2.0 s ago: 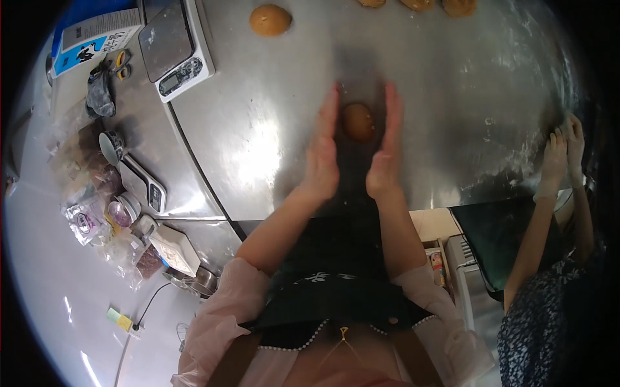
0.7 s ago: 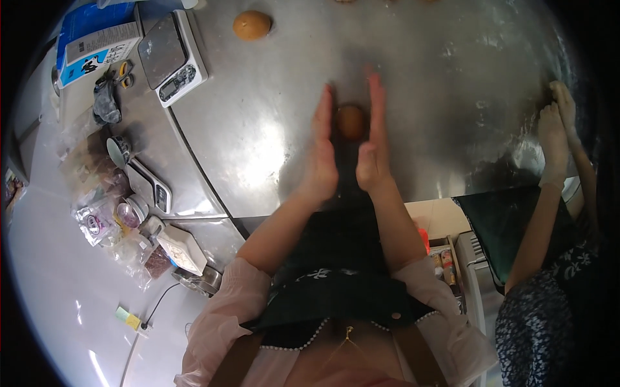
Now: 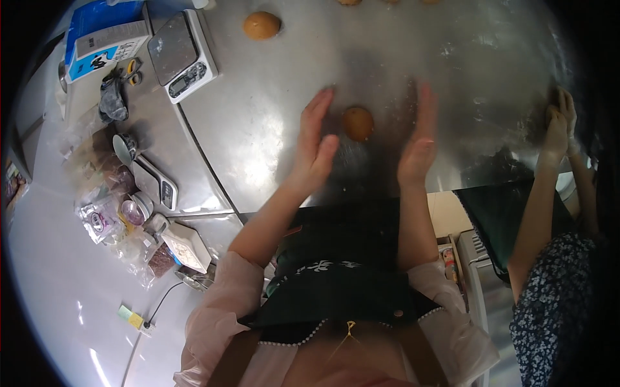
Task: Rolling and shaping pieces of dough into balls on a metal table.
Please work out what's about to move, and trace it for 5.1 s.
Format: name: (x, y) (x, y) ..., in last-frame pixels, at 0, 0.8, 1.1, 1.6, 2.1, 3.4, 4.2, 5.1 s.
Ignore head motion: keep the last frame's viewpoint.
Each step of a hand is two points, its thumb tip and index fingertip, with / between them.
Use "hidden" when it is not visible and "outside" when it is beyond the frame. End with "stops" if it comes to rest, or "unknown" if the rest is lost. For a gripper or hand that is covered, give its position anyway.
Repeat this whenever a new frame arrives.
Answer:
brown dough ball: (357, 123) (284, 69) stops
brown dough piece: (349, 2) (349, 2) outside (351, 106) (358, 106) (356, 105) (363, 106) (357, 118)
left hand: (348, 141)/(335, 95) (301, 85)/(292, 56) (290, 98)/(259, 76) (337, 144)/(329, 114) (348, 148)/(363, 117) (349, 137)/(354, 98) (351, 104)/(348, 75) (353, 109)/(352, 92)
right hand: (426, 141)/(430, 93) (342, 13)/outside (341, 1)/outside (367, 112)/(355, 81) (368, 144)/(368, 114) (357, 137)/(361, 101) (379, 114)/(387, 98) (370, 86)/(375, 88)

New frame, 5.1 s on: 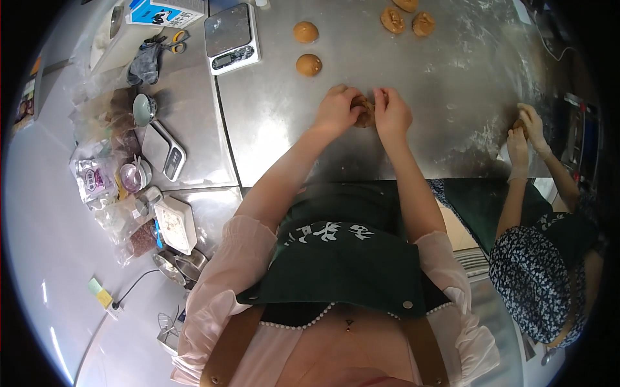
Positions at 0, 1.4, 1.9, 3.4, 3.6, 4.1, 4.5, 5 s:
brown dough piece: (362, 111) (362, 117) (366, 113) (366, 128) (368, 129) (359, 131) (365, 130) (367, 126)
left hand: (357, 108)/(358, 95) (356, 128)/(356, 116) (358, 126)/(355, 109) (357, 130)/(364, 116) (359, 132)/(364, 116) (355, 144)/(355, 122) (355, 151)/(354, 127) (349, 139)/(351, 118)
right hand: (373, 91)/(377, 94) (363, 83)/(371, 93) (375, 92)/(378, 99) (381, 108)/(380, 104) (374, 90)/(377, 92) (378, 96)/(379, 97) (377, 99)/(379, 100) (380, 101)/(381, 103)

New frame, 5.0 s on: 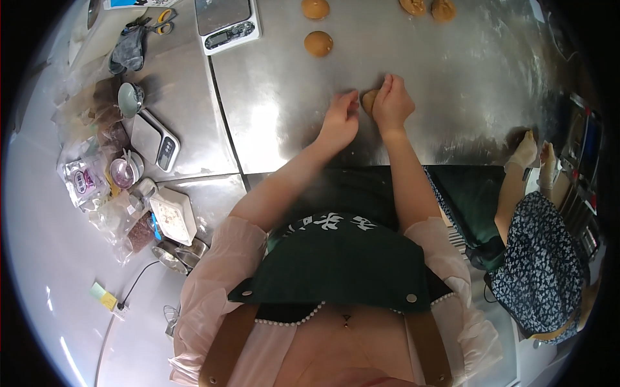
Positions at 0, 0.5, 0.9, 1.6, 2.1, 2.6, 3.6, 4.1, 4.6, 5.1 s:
brown dough piece: (372, 102) (372, 96) (365, 98) (373, 110) (371, 85) (375, 90) (377, 100) (379, 108) (374, 113) (378, 122)
left hand: (354, 116)/(355, 94) (368, 125)/(356, 94) (354, 107)/(359, 83) (362, 122)/(371, 99) (369, 115)/(368, 87) (367, 112)/(368, 82) (368, 118)/(373, 88) (366, 123)/(376, 94) (362, 127)/(369, 96) (363, 139)/(375, 109)
right hand: (386, 77)/(386, 78) (386, 75)/(386, 76) (383, 72)/(382, 74) (392, 87)/(391, 84) (383, 62)/(383, 64) (391, 65)/(391, 66) (397, 76)/(397, 76) (400, 80)/(399, 80) (397, 88)/(395, 88) (397, 103)/(398, 100)

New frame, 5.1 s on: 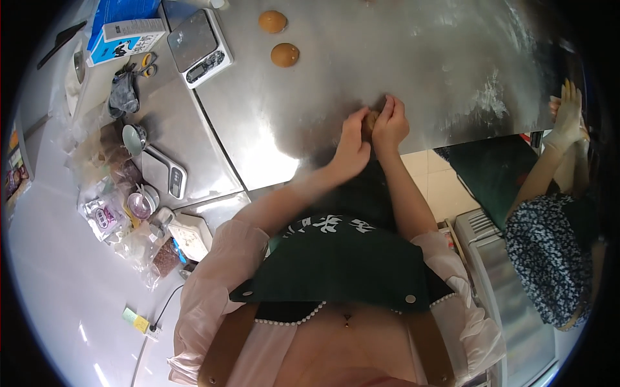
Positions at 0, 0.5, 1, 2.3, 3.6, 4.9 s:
brown dough piece: (371, 123) (364, 89) (373, 102) (380, 126) (377, 104) (384, 123)
left hand: (359, 143)/(365, 110) (358, 115)/(352, 77) (366, 124)/(364, 87) (371, 144)/(374, 110) (371, 127)/(369, 90) (375, 143)/(381, 108)
right hand: (388, 98)/(388, 95) (379, 57)/(378, 57) (387, 67)/(388, 67) (397, 98)/(395, 93) (392, 69)/(391, 68) (402, 96)/(401, 91)

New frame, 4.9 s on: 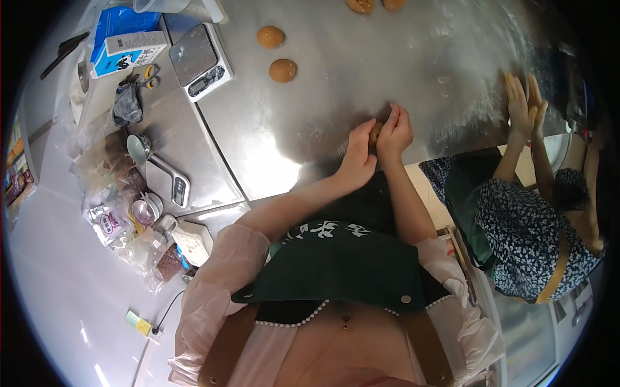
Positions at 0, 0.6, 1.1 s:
brown dough piece: (376, 134) (365, 97) (363, 99)
left hand: (367, 153)/(372, 120) (360, 123)/(353, 86) (354, 125)/(350, 92)
right hand: (393, 107)/(392, 102) (378, 68)/(378, 66) (374, 71)/(374, 71)

